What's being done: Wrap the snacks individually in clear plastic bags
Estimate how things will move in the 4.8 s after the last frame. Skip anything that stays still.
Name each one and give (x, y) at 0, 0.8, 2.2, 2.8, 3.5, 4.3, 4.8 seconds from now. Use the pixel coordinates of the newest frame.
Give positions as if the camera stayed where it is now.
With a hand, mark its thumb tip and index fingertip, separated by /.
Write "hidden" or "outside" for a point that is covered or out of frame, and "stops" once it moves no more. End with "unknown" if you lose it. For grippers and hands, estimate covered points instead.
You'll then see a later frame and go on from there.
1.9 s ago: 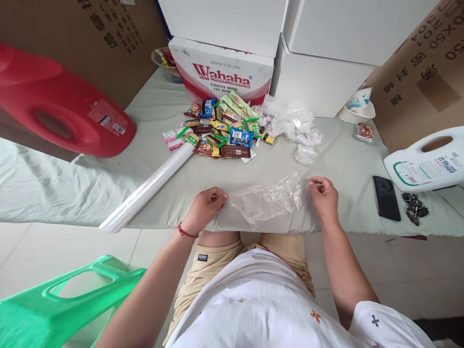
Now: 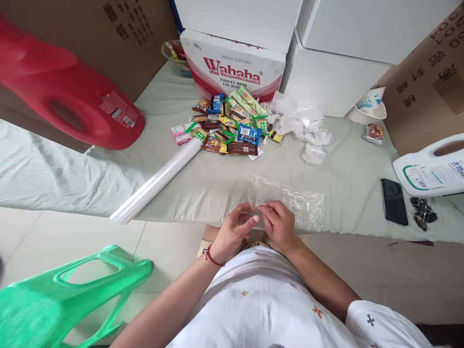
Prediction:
clear plastic wrap sheet: (287, 203) (278, 202) (261, 195) (254, 195) (251, 198) stops
blue snack packet: (249, 134) (249, 134) (249, 134) (250, 134) (244, 189) stops
green cracker packet: (260, 124) (260, 124) (260, 124) (260, 124) (260, 124) (247, 165) (244, 191)
left hand: (257, 213)/(255, 209) (248, 209)/(243, 214) (246, 194)/(247, 180) (238, 197)/(237, 181) (229, 193)/(230, 176) (232, 193)/(232, 178) (236, 195)/(232, 178)
right hand: (266, 212)/(255, 208) (282, 188)/(279, 192) (242, 134)/(246, 142) (259, 141)/(256, 132) (248, 200)/(242, 187) (247, 173)/(244, 161) (257, 166)/(251, 155)

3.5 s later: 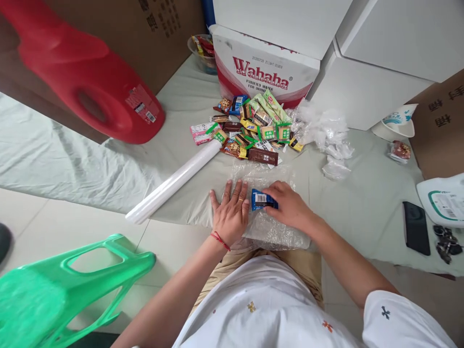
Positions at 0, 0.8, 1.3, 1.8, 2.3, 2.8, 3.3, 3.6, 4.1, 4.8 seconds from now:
clear plastic wrap sheet: (268, 209) (268, 211) (268, 209) (268, 209) (264, 214) (260, 209) (258, 201) (255, 200) (256, 194) (264, 192)
blue snack packet: (263, 200) (269, 208) stops
green cracker packet: (283, 132) (268, 175) (262, 201) (262, 201) hidden hidden hidden hidden hidden hidden
green cracker packet: (268, 133) (268, 133) (268, 133) (291, 166) (265, 203) stops
left hand: (247, 201)/(248, 183) (249, 202)/(250, 185) (254, 204)/(250, 185) (250, 201)/(250, 185) (246, 201)/(250, 185) (236, 212)/(246, 208) (234, 198)/(243, 189) (233, 237)/(236, 186) (224, 185)/(222, 196) (262, 201)/(273, 196)
right hand: (265, 211)/(260, 197) (269, 184)/(265, 170) (277, 176)/(271, 163) (286, 174)/(287, 162) (261, 211)/(259, 193) (282, 245)/(274, 240) (278, 192)/(276, 197) (274, 182)/(277, 189) (277, 184)/(283, 191) (287, 188)/(291, 193)

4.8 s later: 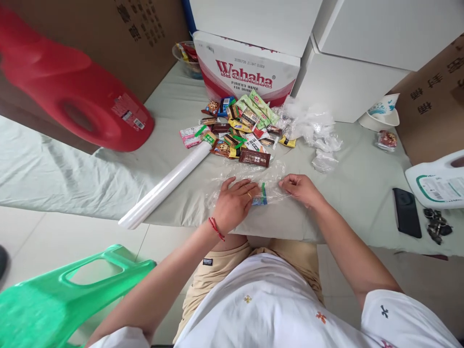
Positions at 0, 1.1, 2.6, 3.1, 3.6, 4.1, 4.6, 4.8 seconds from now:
clear plastic wrap sheet: (255, 189) (258, 191) (250, 193) (235, 192) (234, 192) (230, 194) (234, 195) (239, 193)
green cracker packet: (257, 192) (257, 192) (257, 192) (257, 192) (257, 192) (257, 192) (250, 200) (257, 198)
left hand: (253, 197)/(264, 192) (251, 198)/(263, 195) (254, 184)/(236, 161) (205, 189)/(206, 179) (235, 179)/(248, 167) (196, 189)/(185, 197) (235, 189)/(221, 195) (234, 189)/(223, 190)
right hand: (278, 183)/(283, 188) (259, 174)/(270, 176) (255, 214)/(246, 211) (255, 213)/(246, 214) (257, 212)/(248, 214) (257, 211)/(249, 215) (259, 215)/(260, 219) (259, 214)/(256, 212)

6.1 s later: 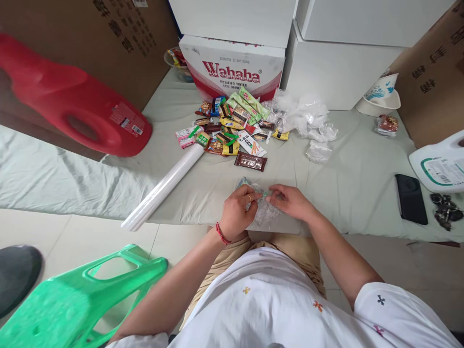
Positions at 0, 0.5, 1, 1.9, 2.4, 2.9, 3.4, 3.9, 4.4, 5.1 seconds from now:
clear plastic wrap sheet: (261, 201) (258, 199) (253, 187) (260, 188) (258, 187) (263, 193) (265, 196) (272, 196) (363, 176) (406, 113)
green cracker packet: (254, 189) (249, 185) (251, 179) (260, 184) (261, 186) (261, 188) (262, 190) (272, 191) (363, 176) hidden
left hand: (253, 200)/(265, 197) (255, 204)/(266, 204) (254, 201)/(258, 193) (256, 195)/(260, 188) (252, 180)/(255, 180) (256, 190)/(261, 183) (264, 184)/(264, 192) (259, 182)/(269, 198) (214, 194)/(217, 199) (220, 200)/(219, 205)
right hand: (267, 199)/(267, 192) (265, 205)/(270, 209) (259, 195)/(263, 192) (259, 189)/(266, 182) (266, 179)/(267, 188) (269, 183)/(261, 185) (275, 189)/(270, 195) (278, 195)/(271, 199) (367, 166)/(374, 177) (321, 153)/(327, 148)

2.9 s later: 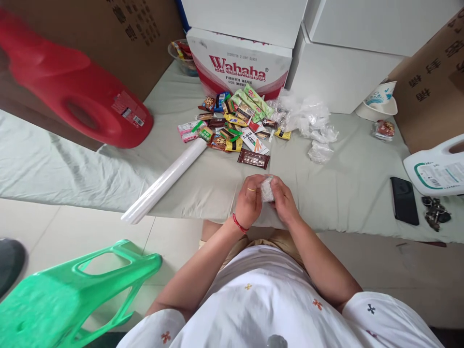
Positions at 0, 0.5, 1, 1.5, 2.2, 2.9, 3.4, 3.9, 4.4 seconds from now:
clear plastic wrap sheet: (267, 189) (269, 193) (276, 193) (361, 178) (402, 121) stops
green cracker packet: (264, 185) (265, 188) (274, 189) (361, 179) hidden hidden hidden hidden hidden
clear plastic wrap sheet: hidden hidden (325, 135) (325, 135) (325, 135) (283, 189) (280, 190) (293, 179) (289, 187)
left hand: (260, 187)/(265, 180) (268, 181)/(267, 190) (262, 179)/(271, 196) (216, 190)/(219, 195) (221, 196)/(220, 202) (284, 192)/(278, 197) (275, 190)/(268, 195) (261, 179)/(253, 184) (288, 192)/(280, 201)
right hand: (272, 180)/(264, 183) (278, 187)/(273, 193) (281, 192)/(273, 197) (364, 169)/(371, 179) (322, 154)/(327, 150) (295, 190)/(292, 183) (294, 189)/(293, 190) (311, 187)/(309, 188) (306, 203)/(300, 201)

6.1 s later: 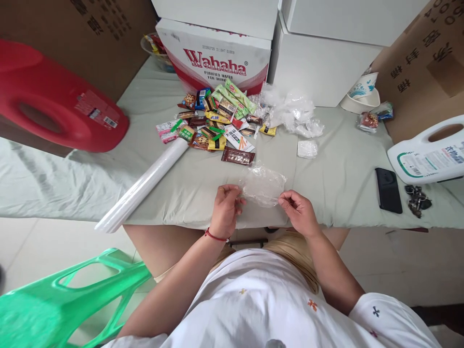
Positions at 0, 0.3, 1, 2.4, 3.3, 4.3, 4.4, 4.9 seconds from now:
clear plastic wrap sheet: (264, 187) (262, 185) (260, 185) (270, 181) (245, 197) (259, 193) (262, 193) (265, 190)
left hand: (242, 183)/(236, 189) (261, 200)/(263, 211) (255, 202)/(251, 209) (247, 168)/(240, 182) (194, 181)/(188, 177) (236, 187)/(232, 170) unknown
right hand: (279, 199)/(280, 204) (273, 201)/(275, 205) (295, 180)/(286, 181) (296, 182)/(298, 183) (278, 164)/(278, 169) (288, 192)/(292, 187) (294, 194)/(297, 193) (247, 233)/(238, 224)

